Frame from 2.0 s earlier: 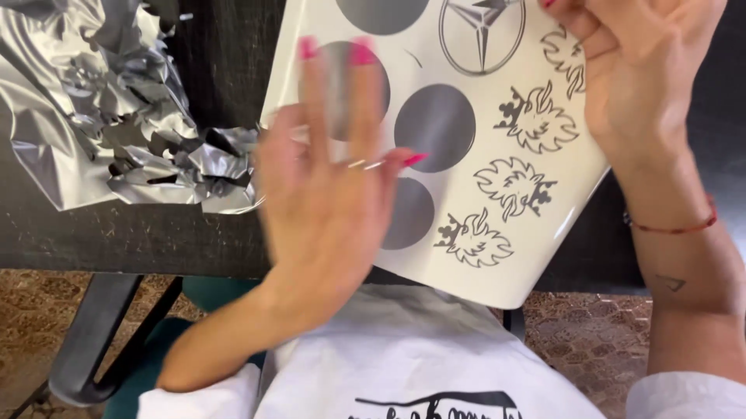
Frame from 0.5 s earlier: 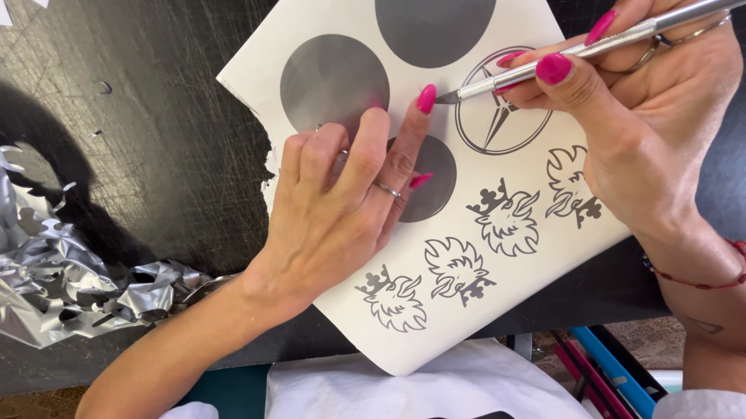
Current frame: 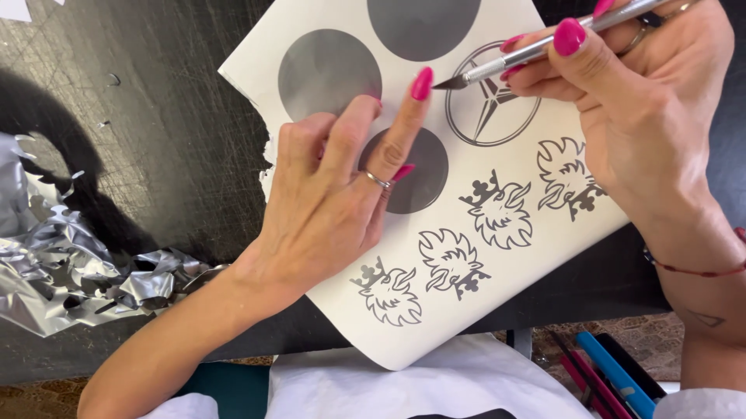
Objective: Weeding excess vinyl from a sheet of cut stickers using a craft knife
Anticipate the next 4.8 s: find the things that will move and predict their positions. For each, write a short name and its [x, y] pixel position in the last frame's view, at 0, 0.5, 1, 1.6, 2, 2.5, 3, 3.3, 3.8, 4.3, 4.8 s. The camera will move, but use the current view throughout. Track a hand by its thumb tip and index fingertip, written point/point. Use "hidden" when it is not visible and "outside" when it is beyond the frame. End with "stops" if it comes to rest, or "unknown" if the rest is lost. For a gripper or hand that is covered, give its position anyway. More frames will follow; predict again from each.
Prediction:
white sheet of silver vinyl stickers: [420, 157] [433, 158] [451, 156] [461, 154] [469, 151] [476, 156] [453, 158] [440, 163] [435, 171] stops
silver craft knife: [559, 41] [593, 24] [678, 58] [679, 65] [682, 59] [680, 55] [632, 77] [600, 77] [601, 87] [611, 90] [653, 104]
left hand: [378, 145]/[419, 95] [385, 148]/[425, 97] [456, 153]/[494, 93] [468, 166]/[490, 98] [453, 162]/[491, 87] [422, 119]/[446, 58] [446, 134]/[472, 102] [445, 150]/[477, 121] [449, 156]/[470, 135] [457, 155]/[469, 138] [468, 161]/[470, 146]
right hand: [553, 26]/[555, 39] [602, 16]/[588, 16] [649, 38]/[647, 53] [639, 48]/[654, 66] [647, 42]/[670, 54] [651, 36]/[665, 54] [649, 65]/[589, 68] [602, 73]/[559, 75] [603, 76]/[567, 86] [595, 84]/[646, 60] [592, 114]/[670, 90]

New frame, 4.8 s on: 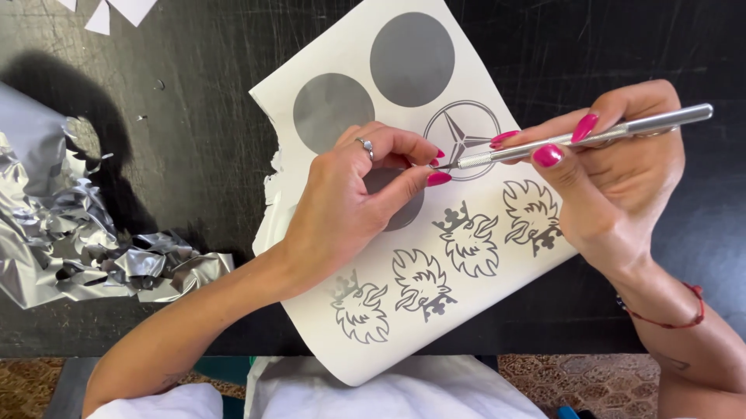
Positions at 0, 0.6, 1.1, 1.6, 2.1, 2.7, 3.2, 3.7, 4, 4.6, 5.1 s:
white sheet of silver vinyl stickers: [414, 189] [414, 189] [414, 189] [468, 237] [528, 193] [537, 211] [531, 191] [528, 192] stops
silver craft knife: [577, 139] [574, 142] [574, 150] [703, 297] [623, 294] [643, 262] [560, 215] [559, 207] [561, 206] [566, 201] [565, 200]
left hand: [433, 172]/[437, 162] [428, 173]/[439, 166] [432, 171]/[438, 157] [449, 184]/[552, 133] [429, 301]/[446, 201] [408, 208]/[473, 116] [420, 225]/[457, 111] [421, 225]/[455, 109] [419, 218]/[457, 121] [421, 207]/[476, 125] [421, 206]/[478, 131]
right hand: [532, 143]/[589, 129] [538, 141]/[594, 133] [534, 152]/[595, 141] [696, 285]/[735, 303] [626, 297]/[636, 290] [676, 288]/[656, 267] [550, 197]/[575, 214] [551, 190]/[573, 211] [554, 190]/[572, 209] [557, 182]/[570, 202] [557, 180]/[569, 202]

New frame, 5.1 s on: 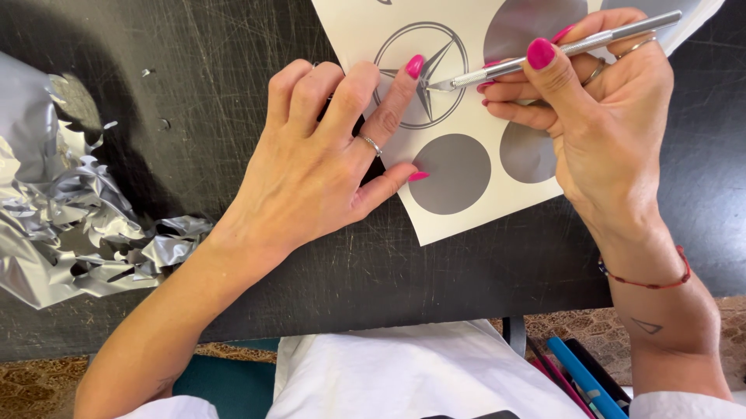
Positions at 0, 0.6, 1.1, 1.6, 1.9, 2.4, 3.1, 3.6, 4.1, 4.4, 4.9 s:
silver craft knife: [555, 52] [556, 52] [560, 55] [556, 59] [557, 60] [558, 63] [569, 67] stops
left hand: [418, 164]/[413, 65] [421, 165]/[423, 67] [421, 160]/[418, 68] [423, 166]/[422, 67] [425, 168]/[417, 67] [422, 164]/[425, 81] [422, 159]/[416, 86] [419, 160]/[424, 78] [420, 149]/[425, 84] stops
right hand: [532, 43]/[559, 48] [533, 42]/[561, 47] [536, 45]/[562, 50] [533, 49]/[567, 47] [533, 53]/[566, 52] [529, 56]/[565, 52] [546, 54]/[585, 54] stops

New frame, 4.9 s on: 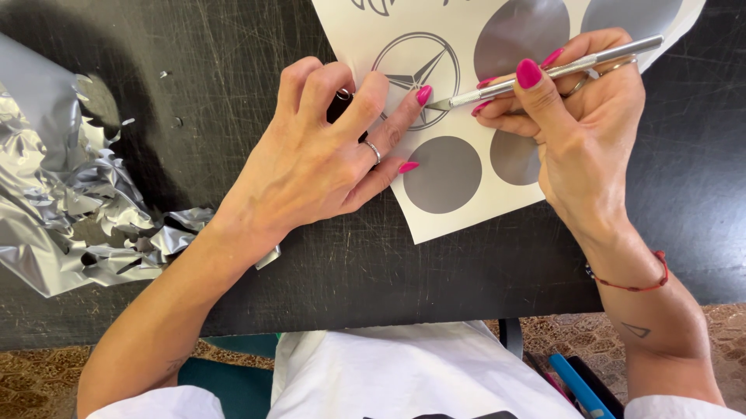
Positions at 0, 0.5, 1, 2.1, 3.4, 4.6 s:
white sheet of silver vinyl stickers: [497, 64] [498, 63] [497, 67] [498, 66] [581, 178] outside
silver craft knife: [544, 73] [546, 73] [545, 75] [564, 69] [708, 188] [348, 357]
left hand: [412, 146]/[417, 90] [407, 161]/[402, 73] [413, 153]/[420, 89] [402, 160]/[422, 106] [225, 359]/[166, 268] outside/[158, 282]
right hand: [524, 66]/[561, 62] [525, 65]/[563, 61] [524, 67]/[562, 64] [559, 62]/[581, 67] outside/[709, 157] [328, 343]/[333, 358]

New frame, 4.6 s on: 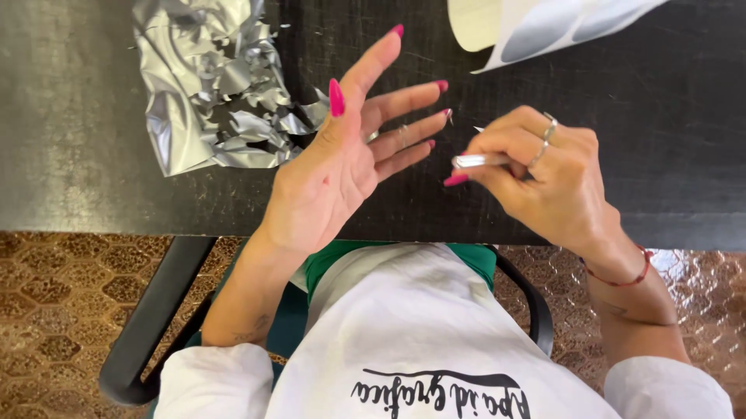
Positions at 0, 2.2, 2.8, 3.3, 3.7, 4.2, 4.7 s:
white sheet of silver vinyl stickers: [548, 23] [564, 50] [550, 46] [567, 37] outside outside outside
silver craft knife: [480, 159] [678, 45] [654, 27] [632, 11] outside outside outside
left hand: [338, 96]/[392, 39] [464, 130]/[486, 113] [541, 84]/outside [530, 74]/[563, 1] [541, 71]/[567, 4] [522, 81]/outside [541, 36]/outside
right hand: [461, 155]/[469, 160] [650, 91]/[653, 92] [695, 95]/[681, 102] outside/[621, 9] outside outside outside

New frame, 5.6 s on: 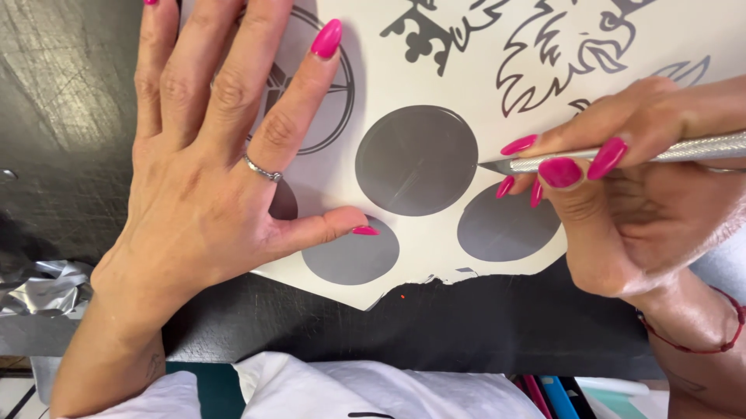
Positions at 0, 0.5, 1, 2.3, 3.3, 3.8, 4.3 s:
white sheet of silver vinyl stickers: [431, 116] [432, 114] [417, 159] [405, 145] [370, 95] [359, 85] [352, 82]
silver craft knife: [629, 155] [632, 153] [657, 170] [637, 150] [558, 141] hidden hidden
left hand: [391, 213]/[331, 48] [395, 211]/[333, 42] [437, 225]/[424, 191] [347, 288]/[283, 190] [310, 236]/[271, 147] [315, 216]/[297, 148] [303, 215]/[297, 140]
right hand: [543, 145]/[586, 190] [546, 144]/[598, 182] [571, 162]/[637, 157] [562, 121]/[599, 123] [541, 141]/[561, 131] unknown

